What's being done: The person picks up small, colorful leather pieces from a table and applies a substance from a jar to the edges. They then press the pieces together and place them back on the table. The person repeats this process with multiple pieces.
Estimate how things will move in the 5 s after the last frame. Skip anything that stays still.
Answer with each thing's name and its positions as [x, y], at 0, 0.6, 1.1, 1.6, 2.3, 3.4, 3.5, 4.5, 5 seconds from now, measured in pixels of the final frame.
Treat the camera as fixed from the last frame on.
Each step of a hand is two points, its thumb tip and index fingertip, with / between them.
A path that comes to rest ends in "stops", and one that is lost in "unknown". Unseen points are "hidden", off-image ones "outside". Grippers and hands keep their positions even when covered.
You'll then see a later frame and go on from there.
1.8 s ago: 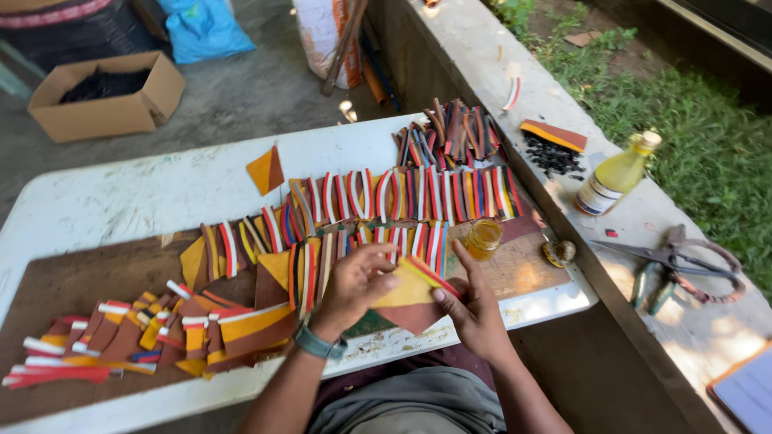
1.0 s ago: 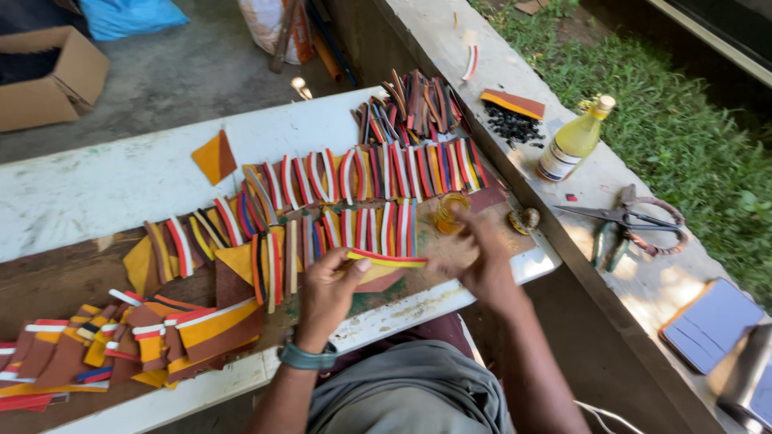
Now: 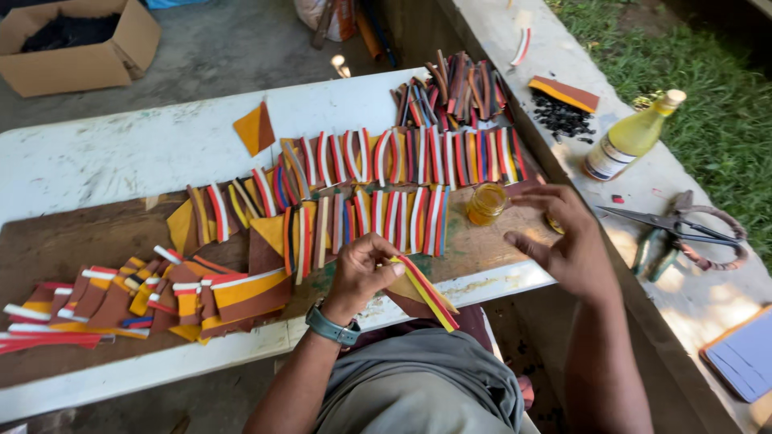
yellow-brown leather piece with red and yellow edge strips: [417, 292] [427, 267] [423, 259] [421, 256] [414, 309] [417, 288] [416, 271] [386, 238] [391, 244]
left hand: [403, 268]/[399, 261] [401, 252]/[393, 244] [403, 241]/[396, 237] [409, 246]/[407, 235] [407, 273]/[411, 264] [405, 263]/[402, 256] [405, 254]/[402, 243] [396, 248]/[384, 212] [397, 254]/[396, 223]
right hand: [506, 244]/[515, 206] [445, 277]/[464, 239] [441, 268]/[466, 225] [446, 265]/[477, 230] [447, 322]/[429, 275] [441, 330]/[446, 292] [437, 300]/[468, 239] [489, 232]/[499, 187] [494, 233]/[486, 201]

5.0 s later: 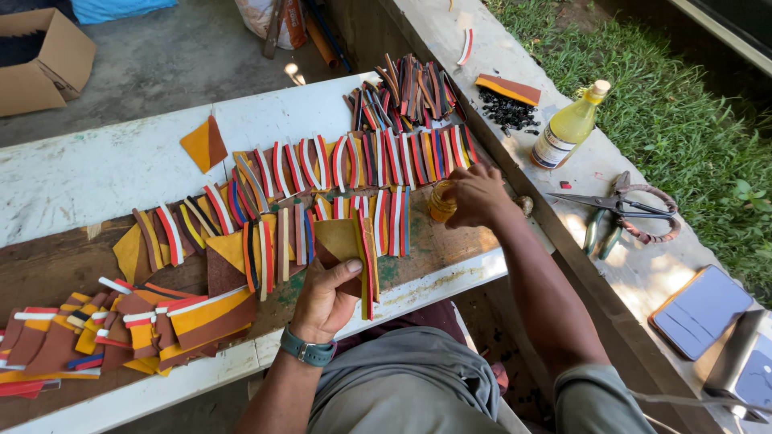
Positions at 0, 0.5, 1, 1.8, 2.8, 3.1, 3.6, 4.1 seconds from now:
yellow-brown leather piece with red and yellow edge strips: [349, 253] [368, 255] [359, 256] [358, 260] [341, 244] [345, 239] [349, 236] [344, 233]
left hand: [355, 263]/[352, 232] [376, 267]/[375, 236] [366, 267]/[363, 230] [362, 272]/[361, 237] [343, 254]/[342, 223] [347, 250]/[346, 222] [357, 244]/[353, 214] [353, 239]/[342, 206]
right hand: [451, 231]/[441, 200] [432, 308]/[412, 253] [416, 326]/[392, 288] [408, 326]/[399, 274] [442, 248]/[440, 218] [454, 216]/[451, 203] [427, 280]/[420, 219] [401, 336]/[384, 277]

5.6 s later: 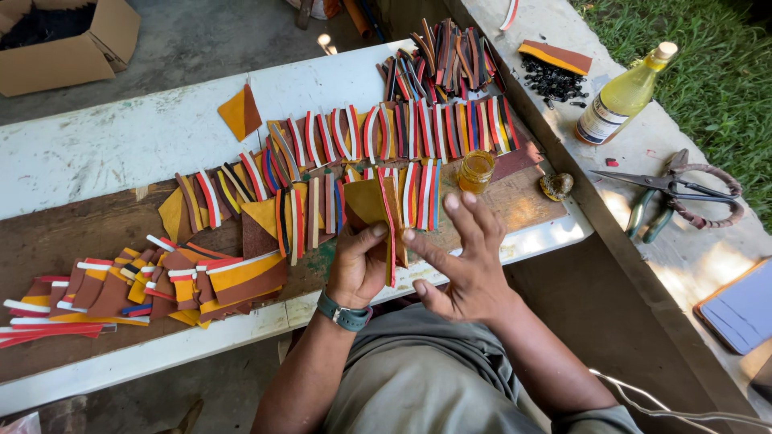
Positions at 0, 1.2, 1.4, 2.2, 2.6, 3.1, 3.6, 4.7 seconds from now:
yellow-brown leather piece with red and yellow edge strips: [374, 217] [377, 217] [386, 217] [374, 220] [366, 216] [346, 207] [351, 212] [317, 204]
left hand: [381, 224]/[380, 197] [379, 227]/[379, 196] [385, 229]/[386, 199] [381, 228]/[381, 200] [373, 227]/[372, 197] [361, 216]/[346, 181] [363, 216]/[347, 183] [335, 211]/[312, 174]
right hand: [416, 289]/[410, 244] [479, 178]/[482, 157] [446, 253]/[436, 195] [414, 330]/[401, 278] [402, 301]/[398, 250] [488, 186]/[488, 162] [463, 188]/[477, 169] [430, 309]/[423, 268]

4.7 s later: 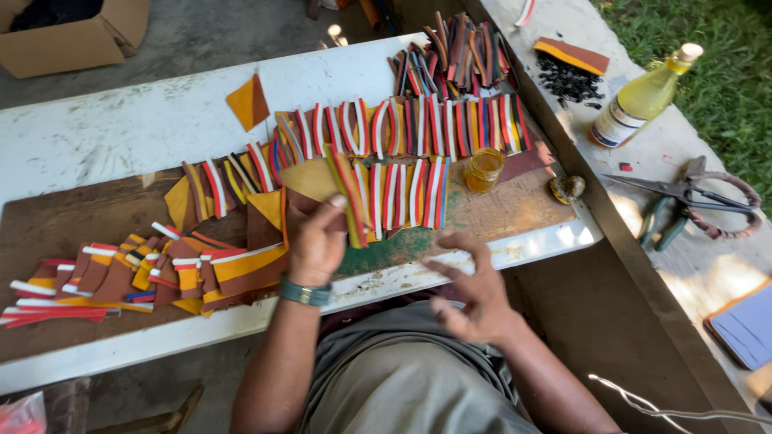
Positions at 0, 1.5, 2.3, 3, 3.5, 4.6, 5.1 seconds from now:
yellow-brown leather piece with red and yellow edge strips: [326, 193] [254, 217] stops
yellow-brown leather piece with red and white edge strips: [249, 102] [249, 102] [250, 99] [239, 91] [271, 81] [411, 215] [402, 200]
left hand: [343, 201]/[321, 163] [235, 209]/[191, 192] [270, 116]/[252, 116] [260, 122]/[248, 118] [258, 99]/[260, 91] [410, 197]/[416, 183] [405, 195]/[402, 184]
right hand: [434, 302]/[428, 260] [471, 248]/[477, 217] [478, 238]/[490, 206] [478, 235]/[491, 209] [467, 212]/[484, 176] [437, 207]/[453, 166] [455, 203]/[456, 154]

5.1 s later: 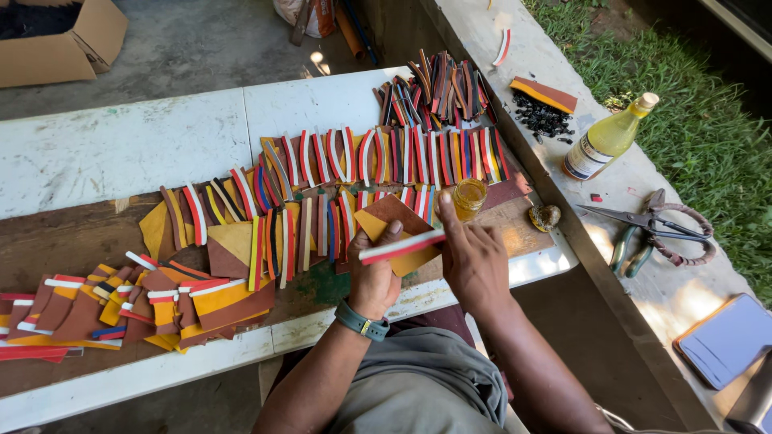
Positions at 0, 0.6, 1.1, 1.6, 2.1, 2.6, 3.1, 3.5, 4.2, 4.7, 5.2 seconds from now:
yellow-brown leather piece with red and white edge strips: [398, 235] [411, 245] [397, 235] [399, 239] [401, 246] [402, 246] [404, 251] [414, 260] [419, 257] [420, 273] [429, 285]
left hand: [397, 228]/[393, 216] [411, 230]/[380, 196] [392, 215]/[377, 207] [385, 213]/[374, 200] [387, 217]/[381, 203] [387, 219]/[382, 205] [387, 220]/[382, 214] [404, 237]/[390, 216] [401, 241]/[391, 231] [398, 244]/[390, 234] [404, 254]/[393, 240]
right hand: [447, 237]/[450, 192] [452, 232]/[456, 188] [436, 257]/[456, 215] [441, 264]/[461, 227] [482, 223]/[479, 190] [473, 226]/[465, 196] [492, 229]/[488, 201] [426, 259]/[449, 207] [433, 273]/[460, 224] [434, 309]/[459, 253] [445, 310]/[432, 255]

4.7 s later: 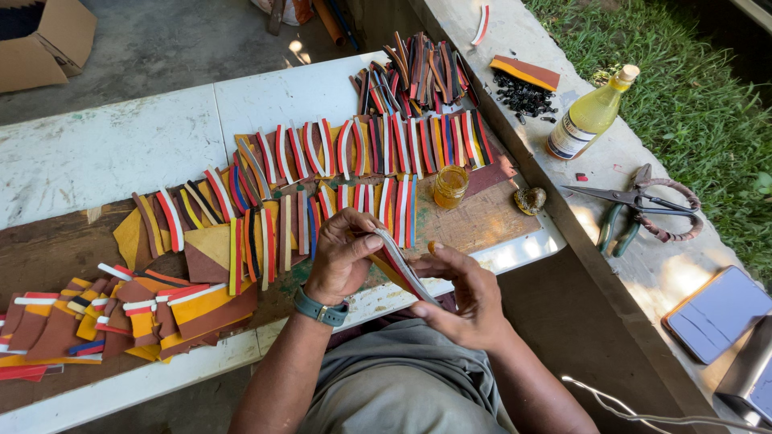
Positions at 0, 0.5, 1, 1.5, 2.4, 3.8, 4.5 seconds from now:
yellow-brown leather piece with red and white edge strips: [397, 268] [405, 280] [400, 271] [400, 279] [387, 245] [383, 264] [382, 269]
left hand: [377, 239]/[368, 229] [383, 249]/[371, 235] [377, 246]/[358, 236] [382, 247]/[362, 238] [403, 249]/[403, 239] [384, 252]/[389, 226] [379, 260]/[386, 231]
right hand: [415, 304]/[437, 245] [423, 304]/[409, 248] [417, 311]/[412, 257] [414, 304]/[405, 257] [414, 257]/[444, 202] [434, 302]/[417, 242] [431, 293]/[407, 235]

